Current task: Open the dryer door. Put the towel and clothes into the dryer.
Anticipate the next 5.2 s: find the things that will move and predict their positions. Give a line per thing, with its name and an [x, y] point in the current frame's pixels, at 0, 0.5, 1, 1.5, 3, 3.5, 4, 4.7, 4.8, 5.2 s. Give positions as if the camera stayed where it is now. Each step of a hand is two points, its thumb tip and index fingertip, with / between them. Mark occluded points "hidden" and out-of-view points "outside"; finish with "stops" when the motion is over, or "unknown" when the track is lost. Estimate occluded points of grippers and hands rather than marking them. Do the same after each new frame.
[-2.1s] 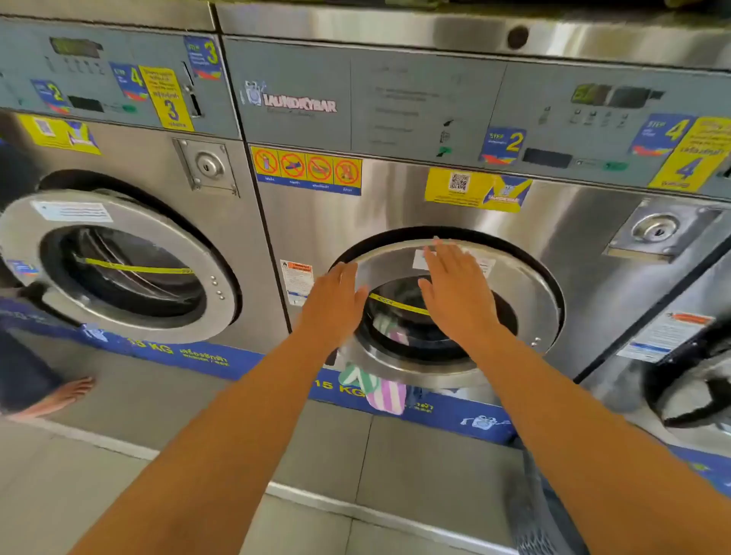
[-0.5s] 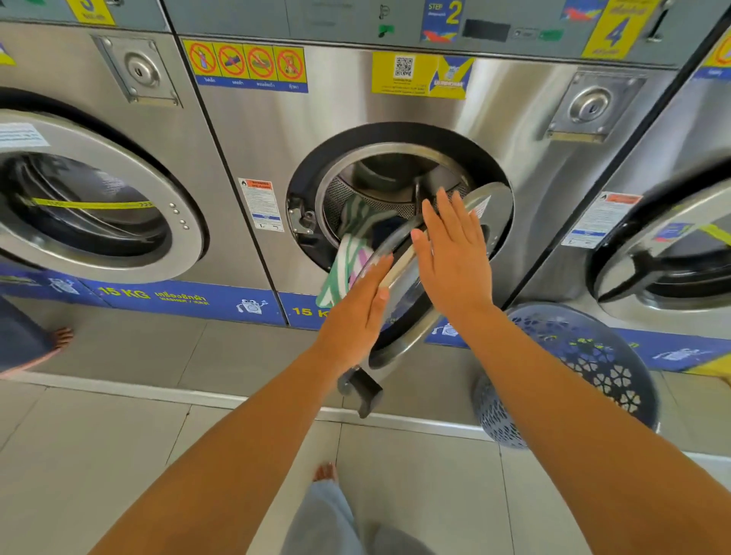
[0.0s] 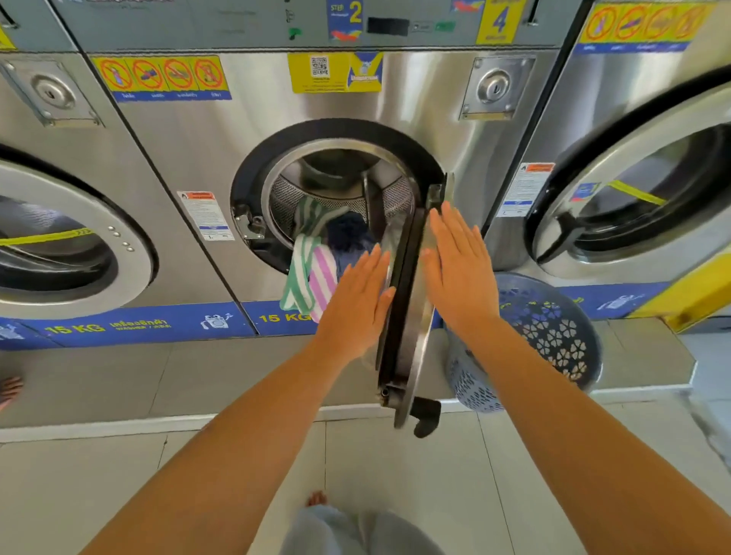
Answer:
round steel dryer door: [413, 307] [466, 304] [503, 295] [512, 290] [420, 256] stops
green and white striped towel: [304, 254] [304, 254] [304, 254] [304, 254] [304, 254] [300, 214] [302, 193] [315, 209] [317, 207] [322, 196]
pink and white striped towel: [323, 278] [323, 278] [323, 278] [323, 278] [323, 278] [323, 278] [323, 278] [318, 270] [318, 271] [320, 258]
left hand: [390, 287]/[385, 253] [462, 293]/[467, 252] [499, 272]/[505, 233] [513, 271]/[515, 231] [312, 260]/[311, 233] [297, 251]/[297, 239] [318, 202]/[313, 189] [328, 263]/[324, 238] [325, 262]/[325, 242] [309, 239]/[309, 224]
right hand: [433, 246]/[437, 211] [509, 276]/[519, 235] [574, 269]/[603, 249] [590, 259]/[633, 243] [323, 266]/[333, 248] [318, 263]/[330, 244] [316, 224]/[323, 210] [336, 224]/[340, 210] [336, 233]/[340, 220] [347, 263]/[358, 259]

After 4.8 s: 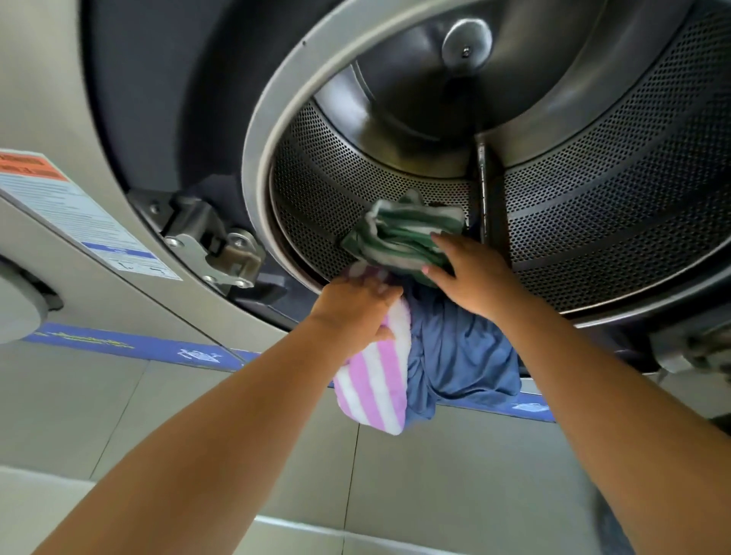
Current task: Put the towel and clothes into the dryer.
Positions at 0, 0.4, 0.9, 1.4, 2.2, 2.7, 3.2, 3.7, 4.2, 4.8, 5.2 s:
green and white striped towel: [405, 237] [422, 198] stops
pink and white striped towel: [375, 360] [382, 341] [379, 350] [387, 232] [400, 269] [403, 275] [410, 282] [409, 269] [415, 269] [415, 273] [410, 275]
dark blue garment: [460, 347] [468, 336] [463, 352] [462, 319] [457, 255] [464, 257] [473, 262] [516, 245] [528, 246] [532, 245] [525, 244]
left hand: [389, 328]/[397, 280] [365, 275]/[369, 241] [415, 345]/[420, 280] [360, 220]/[367, 181] [398, 271]/[390, 232] [400, 272]/[382, 225] [380, 266]/[380, 262] [358, 269]/[365, 252] [362, 270]/[381, 249] [370, 277]/[391, 250] [372, 274]/[381, 257]
right hand: [424, 268]/[435, 234] [437, 335]/[457, 324] [437, 335]/[448, 294] [491, 262]/[493, 248] [441, 310]/[458, 299] [468, 219]/[474, 189] [479, 259]/[465, 246] [506, 267]/[534, 254] [477, 238]/[475, 221] [470, 217]/[481, 188] [398, 221]/[407, 189]

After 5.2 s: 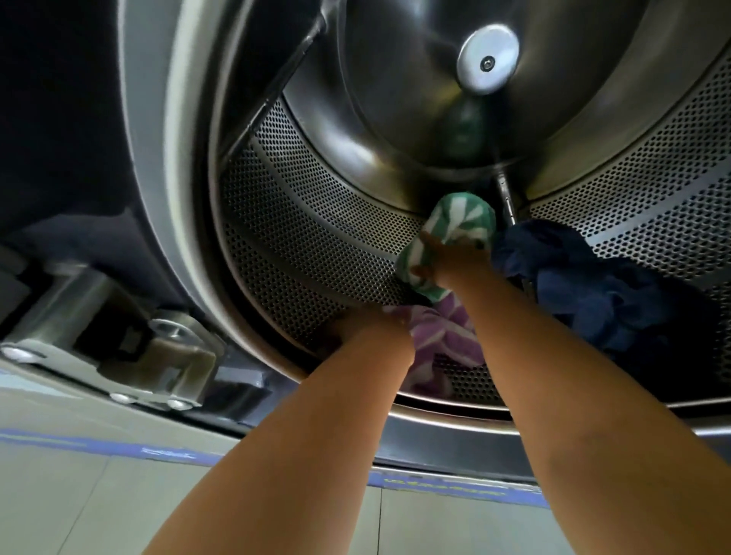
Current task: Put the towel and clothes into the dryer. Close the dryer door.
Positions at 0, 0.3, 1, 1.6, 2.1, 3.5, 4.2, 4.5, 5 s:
round steel dryer door: outside outside outside outside outside hidden hidden outside [698, 334]
green and white striped towel: [448, 235] [402, 234] [407, 231] [407, 231] [407, 231] [407, 231] [407, 231] [407, 231] hidden
pink and white striped towel: [437, 338] [438, 337] [423, 325] [424, 345] [424, 345] [424, 345] [424, 345] hidden hidden
left hand: [388, 340]/[397, 316] [383, 331]/[391, 317] [422, 357]/[408, 299] [496, 434]/[452, 324] unknown
right hand: [414, 269]/[421, 231] [409, 278]/[386, 262] [440, 344]/[432, 311] [694, 504]/[645, 418] unknown

